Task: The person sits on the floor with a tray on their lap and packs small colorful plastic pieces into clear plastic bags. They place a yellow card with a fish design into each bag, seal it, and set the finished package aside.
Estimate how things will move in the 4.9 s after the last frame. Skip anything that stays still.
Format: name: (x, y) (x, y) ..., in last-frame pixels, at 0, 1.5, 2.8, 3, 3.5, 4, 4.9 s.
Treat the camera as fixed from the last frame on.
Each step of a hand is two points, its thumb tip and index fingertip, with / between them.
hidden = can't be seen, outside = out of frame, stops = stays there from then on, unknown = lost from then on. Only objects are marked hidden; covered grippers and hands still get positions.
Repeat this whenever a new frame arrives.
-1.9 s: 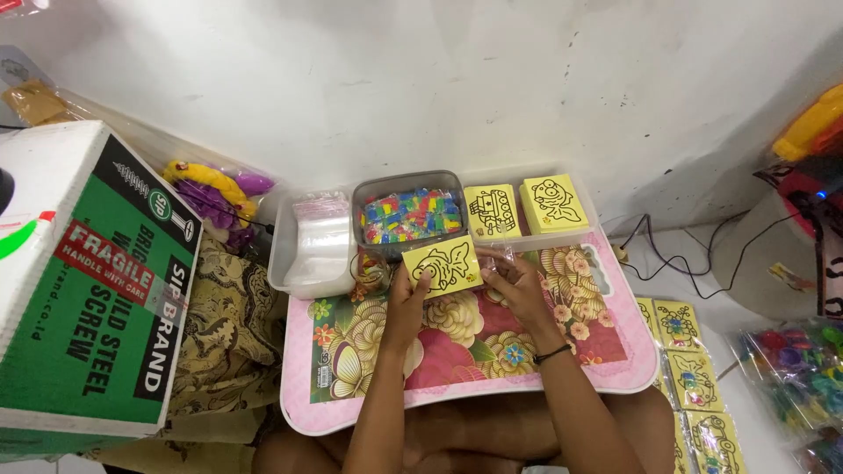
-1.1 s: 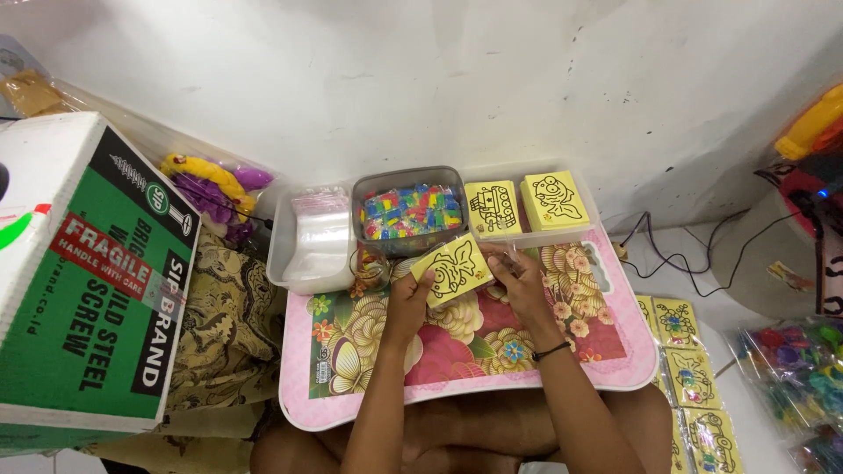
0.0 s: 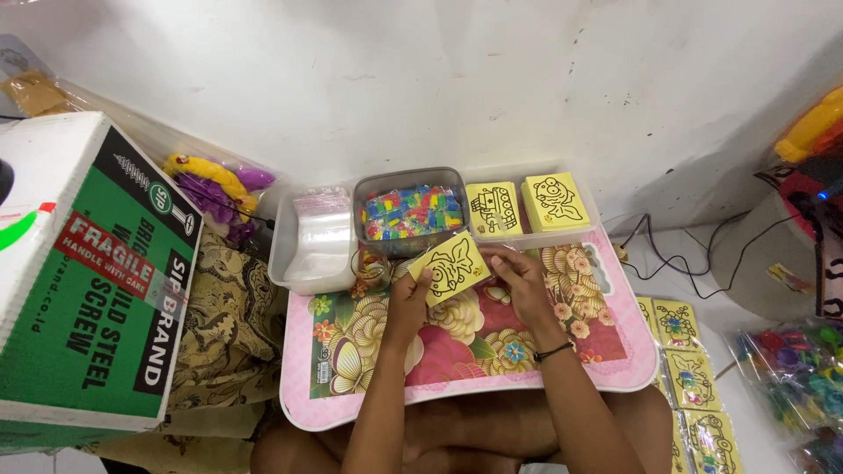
right hand: (493, 258)/(480, 250) (551, 245)/(537, 265) (373, 263)/(370, 258) (367, 264)/(367, 260) (396, 245)/(395, 241) (541, 248)/(543, 244) (533, 259)/(535, 258)

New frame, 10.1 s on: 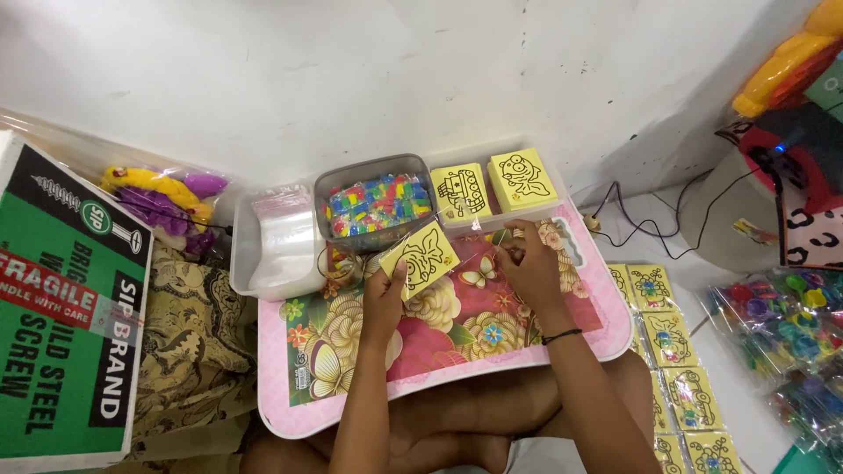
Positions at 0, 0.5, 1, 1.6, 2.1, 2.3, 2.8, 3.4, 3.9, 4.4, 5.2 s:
right hand: (498, 253)/(506, 226) (500, 253)/(511, 230) (502, 252)/(502, 237) (507, 239)/(502, 235) (508, 238)/(503, 237) (505, 235)/(504, 235) (512, 236)/(510, 239) (510, 245)/(506, 236) (509, 237)/(511, 233) stops

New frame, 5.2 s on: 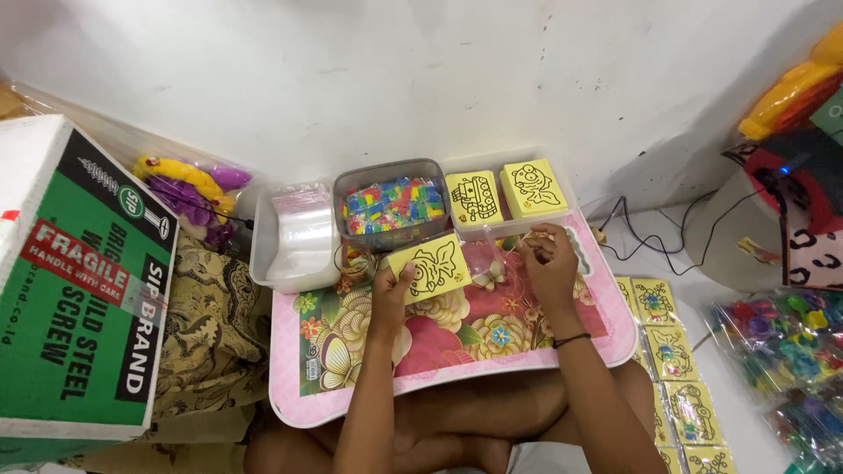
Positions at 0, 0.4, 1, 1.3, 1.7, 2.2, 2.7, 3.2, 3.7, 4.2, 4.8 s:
left hand: (410, 265)/(417, 279) (404, 264)/(413, 276) (406, 262)/(416, 274) (410, 261)/(418, 273) (431, 276)/(428, 273) (436, 277)/(432, 274) (435, 279)/(432, 276) (438, 284)/(434, 276) (434, 281)/(430, 268) stops
right hand: (523, 242)/(535, 227) (502, 241)/(516, 228) (458, 254)/(459, 243) (468, 265)/(467, 256) (457, 274)/(454, 264) (463, 271)/(462, 261) (464, 271)/(465, 262) (463, 273)/(464, 266) (468, 266)/(469, 264) (468, 263)/(465, 272) (461, 258)/(460, 273)

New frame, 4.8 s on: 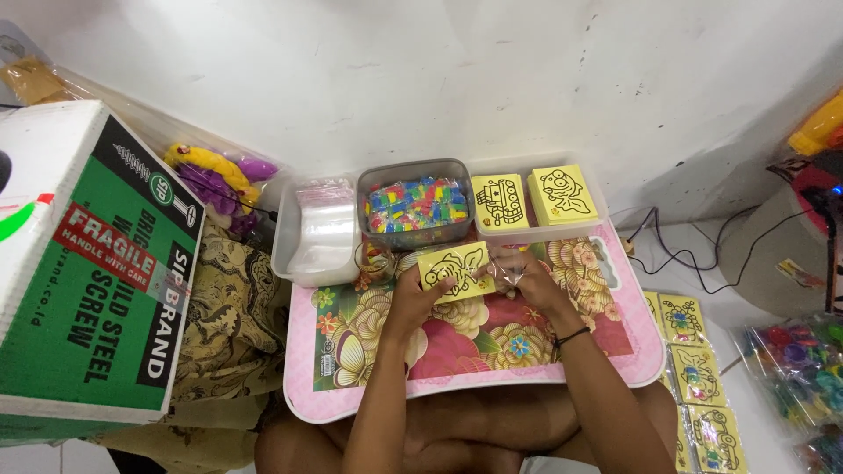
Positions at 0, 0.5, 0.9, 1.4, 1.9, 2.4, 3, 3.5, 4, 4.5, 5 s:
clear plastic bag: (473, 270) (471, 271) (471, 271) (471, 271) (471, 271) (472, 271) (471, 266) (469, 263) (469, 264) (462, 263) (455, 264)
right hand: (485, 264)/(482, 279) (488, 266)/(478, 275) (489, 267)/(482, 278) (483, 268)/(476, 277) (486, 269)/(478, 278) (485, 267)/(483, 282) (523, 247)/(498, 251) (518, 241)/(500, 228) (552, 226)/(533, 234) (426, 209)/(418, 205) (389, 203)/(395, 205)

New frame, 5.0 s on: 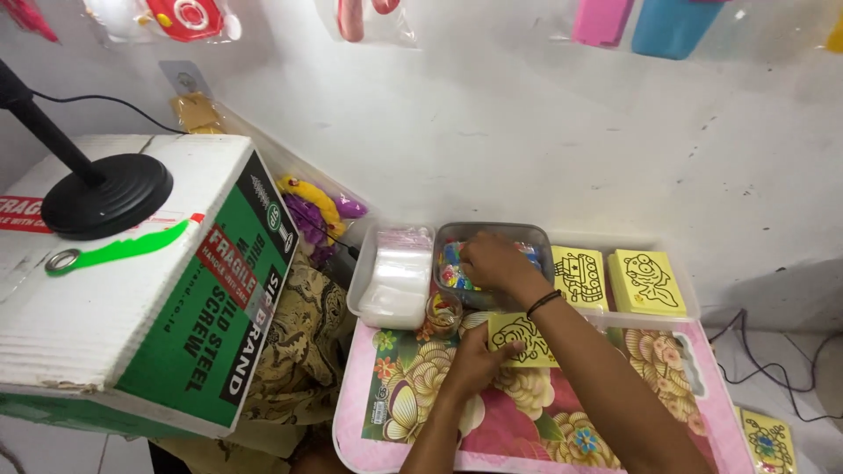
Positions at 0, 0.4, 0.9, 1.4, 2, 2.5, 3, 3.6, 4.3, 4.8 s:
yellow fish card: (522, 340) (525, 339) (525, 343) (523, 347) (525, 349) (527, 349) (530, 353) (530, 356) stops
clear plastic bag: (532, 340) (538, 338) (546, 343) (545, 347) (548, 350) (547, 350) (549, 353) (550, 358) stops
small packet of colorful pieces: hidden (467, 255) (623, 302) (597, 343) (559, 343) (542, 339) (526, 342) stops
left hand: (520, 346)/(515, 342) (519, 346)/(516, 337) (523, 354)/(516, 344) (521, 354)/(514, 347) (523, 357)/(517, 348) stops
right hand: (470, 265)/(475, 267) (479, 269)/(479, 264) (638, 318)/(641, 297) (617, 350)/(613, 333) (580, 346)/(584, 320) (571, 350)/(573, 326) (546, 344)/(553, 340) (545, 350)/(547, 349) (539, 365)/(546, 352) (540, 355)/(548, 351)

